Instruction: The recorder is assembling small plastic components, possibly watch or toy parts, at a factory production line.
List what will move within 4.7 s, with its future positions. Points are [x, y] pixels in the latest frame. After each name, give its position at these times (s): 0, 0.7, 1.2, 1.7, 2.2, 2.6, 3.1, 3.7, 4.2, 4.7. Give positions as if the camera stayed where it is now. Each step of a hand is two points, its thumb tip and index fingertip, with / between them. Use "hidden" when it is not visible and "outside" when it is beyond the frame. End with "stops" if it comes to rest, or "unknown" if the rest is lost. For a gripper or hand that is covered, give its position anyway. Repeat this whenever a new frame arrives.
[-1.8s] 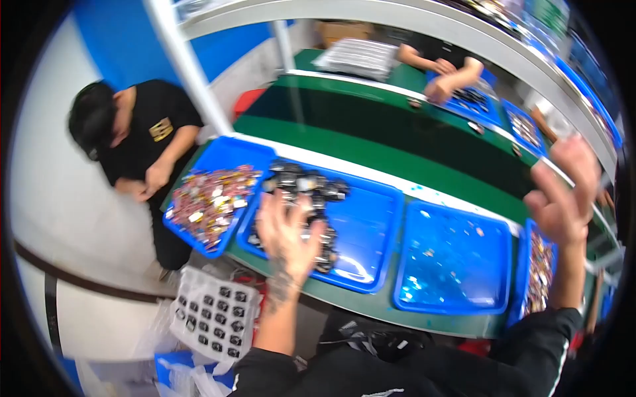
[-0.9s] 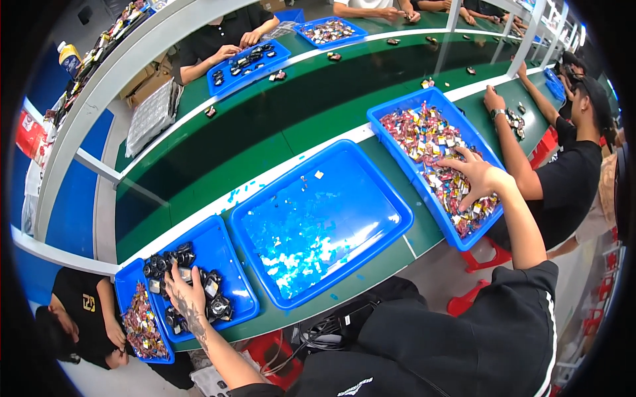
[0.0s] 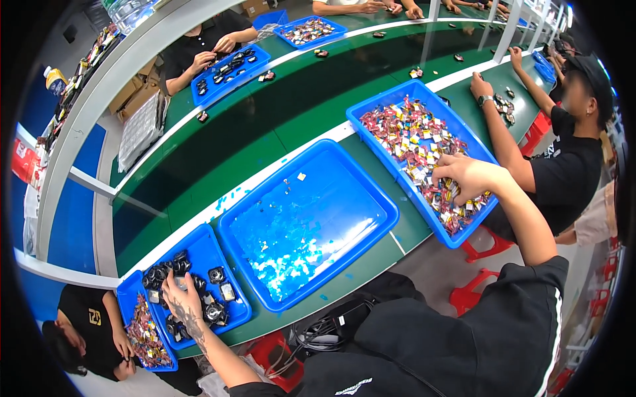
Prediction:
black watch case: hidden [160, 237] [160, 237] [160, 237] [171, 220] [160, 249] [174, 287] hidden hidden hidden
handful of red circuit boards: [449, 189] [455, 174] [413, 144] [324, 205] [334, 209] stops
handful of red circuit boards: hidden hidden hidden hidden hidden [454, 185] [453, 189] [451, 156] [325, 184] [333, 176]
left hand: [186, 274]/[170, 271] [183, 273]/[170, 270] [187, 273]/[174, 269] [175, 245]/[163, 242] [179, 221]/[168, 217] [168, 255]/[159, 242] [190, 293]/[179, 284] stops
right hand: [459, 204]/[437, 181] [456, 193]/[448, 176] [418, 162]/[417, 140] [342, 220]/[315, 194] [455, 177]/[429, 134] [462, 214]/[441, 179] [458, 210]/[448, 190] [450, 183]/[443, 161] [333, 202]/[316, 181] [403, 147]/[380, 121]

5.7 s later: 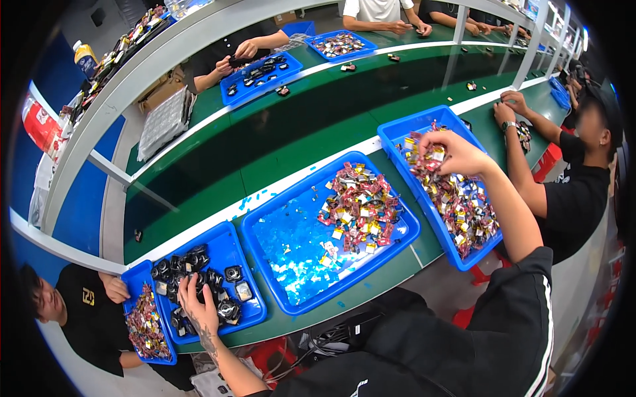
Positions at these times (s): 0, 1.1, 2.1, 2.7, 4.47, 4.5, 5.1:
black watch case: hidden hidden hidden hidden [280, 227] [278, 226] [289, 249]
handful of red circuit boards: [429, 161] [359, 198] [359, 198] [359, 198] hidden hidden hidden
red circuit board with battery: hidden hidden hidden hidden [391, 202] [390, 203] [317, 254]
right hand: [435, 173]/[422, 158] [414, 230]/[408, 210] [412, 204]/[401, 190] [393, 211]/[386, 185] [398, 201]/[392, 195] [394, 204]/[390, 198] [317, 237]/[319, 230]

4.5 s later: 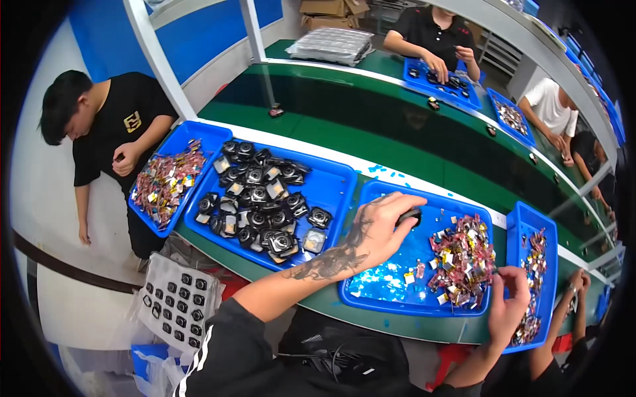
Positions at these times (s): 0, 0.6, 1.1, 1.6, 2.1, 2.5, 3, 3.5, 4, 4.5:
black watch case: [409, 215] [402, 242] [395, 235] [402, 236] [410, 234] [419, 236] [426, 234] [428, 236] [423, 226] [423, 245]
red circuit board with battery: [494, 274] [424, 265] [420, 265] [424, 260] [412, 267] [423, 261] [421, 263] [422, 263] [422, 253] [426, 262]
left hand: [410, 222]/[415, 205] [420, 260]/[423, 251] [415, 243]/[414, 238] [412, 239]/[417, 226] [409, 228]/[403, 221] [411, 241]/[419, 228] [414, 248]/[423, 230] [412, 253]/[421, 234] [410, 237]/[415, 214] [411, 263]/[427, 252]
right hand: [495, 276]/[497, 270] [436, 254]/[442, 249] [433, 252]/[436, 245] [441, 245]/[442, 238] [413, 262]/[414, 256] [431, 249]/[432, 241] [426, 248]/[429, 243] [426, 249]/[436, 249] [427, 266]/[432, 253] [433, 264]/[432, 261]

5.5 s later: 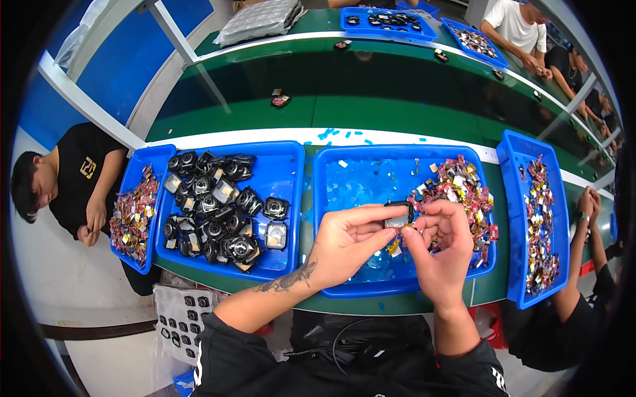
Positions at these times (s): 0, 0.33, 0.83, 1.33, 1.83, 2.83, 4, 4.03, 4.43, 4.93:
black watch case: [397, 214] [400, 213] [401, 166] [438, 122] stops
black watch case: [275, 207] [275, 207] [275, 207] [296, 191] [324, 171] [380, 216] [364, 227] [364, 227] [378, 204] [389, 207]
red circuit board with battery: [396, 243] [396, 241] [405, 183] [440, 125] stops
red circuit board with battery: hidden hidden hidden hidden [424, 235] [402, 240] [373, 240] [373, 240] [383, 242] [385, 228]
left hand: [391, 235]/[399, 207] [393, 232]/[395, 199] [333, 202]/[340, 170] [267, 204]/[281, 183] [325, 169]/[334, 160] [393, 244]/[391, 234] [366, 226]/[368, 193] [368, 227]/[370, 194] [367, 209]/[371, 179] [375, 225]/[387, 190]
right hand: [405, 231]/[424, 210] [400, 227]/[418, 205] [406, 171]/[406, 136] [413, 105]/[417, 88] [424, 250]/[424, 242] [410, 226]/[404, 234] [387, 237]/[381, 228] [385, 237]/[380, 228] [395, 221]/[390, 207] [391, 223]/[395, 217]

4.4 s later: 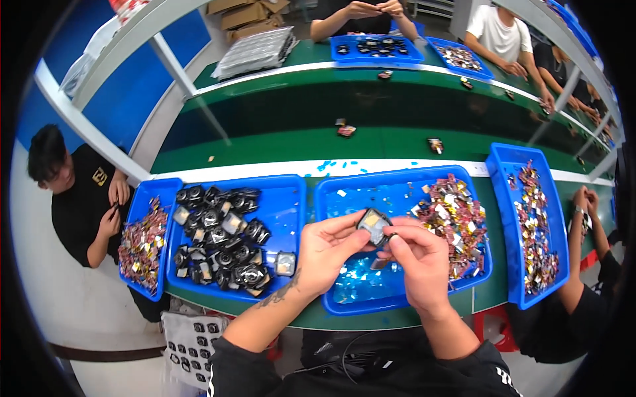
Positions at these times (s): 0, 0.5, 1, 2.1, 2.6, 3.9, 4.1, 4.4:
black watch case: [375, 227] [375, 230] [375, 229] [367, 240] [371, 245] [368, 235] [371, 237] [321, 245]
red circuit board with battery: [382, 261] [343, 251] [356, 247] [345, 256] [361, 257] [351, 246] [360, 245] [292, 259]
left hand: [365, 233]/[367, 205] [373, 246]/[382, 215] [374, 248]/[384, 219] [383, 256]/[394, 239] [384, 258]/[393, 245] [382, 250]/[388, 218] [380, 249]/[371, 204] [378, 245]/[369, 204]
right hand: [391, 241]/[386, 229] [388, 244]/[390, 238] [386, 244]/[388, 238] [411, 250]/[408, 241] [411, 257]/[414, 252] [393, 248]/[411, 220] [390, 246]/[406, 215] [386, 239]/[395, 210]

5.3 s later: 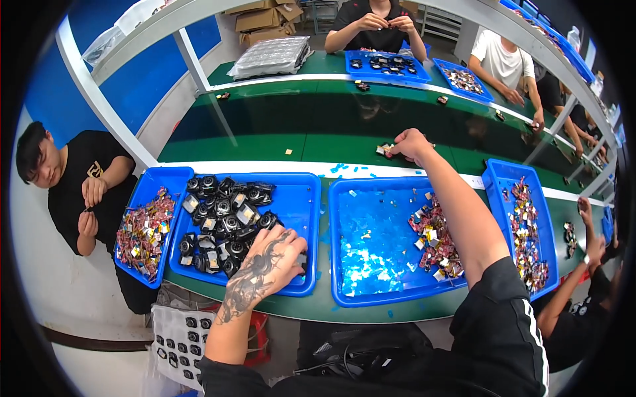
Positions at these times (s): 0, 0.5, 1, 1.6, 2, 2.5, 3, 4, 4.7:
black watch case: [299, 262] [365, 197] [367, 214] [380, 226] [377, 215] [373, 217] [377, 213] hidden [391, 210]
red circuit board with battery: hidden [420, 219] [421, 232] [389, 246] [397, 238] [399, 235] [408, 237] [394, 244] [399, 234]
left hand: [298, 267]/[300, 251] [372, 196]/[375, 189] [378, 220]/[375, 193] [382, 221]/[380, 201] [396, 243]/[391, 238] [395, 236]/[394, 232] [374, 219]/[380, 199] unknown
right hand: [388, 156]/[396, 145] [424, 211]/[423, 206] [429, 223]/[431, 214] [395, 243]/[398, 235] [404, 233]/[409, 226] [416, 253]/[411, 241] [420, 240]/[423, 231] [400, 231]/[403, 226] [407, 242]/[417, 223]

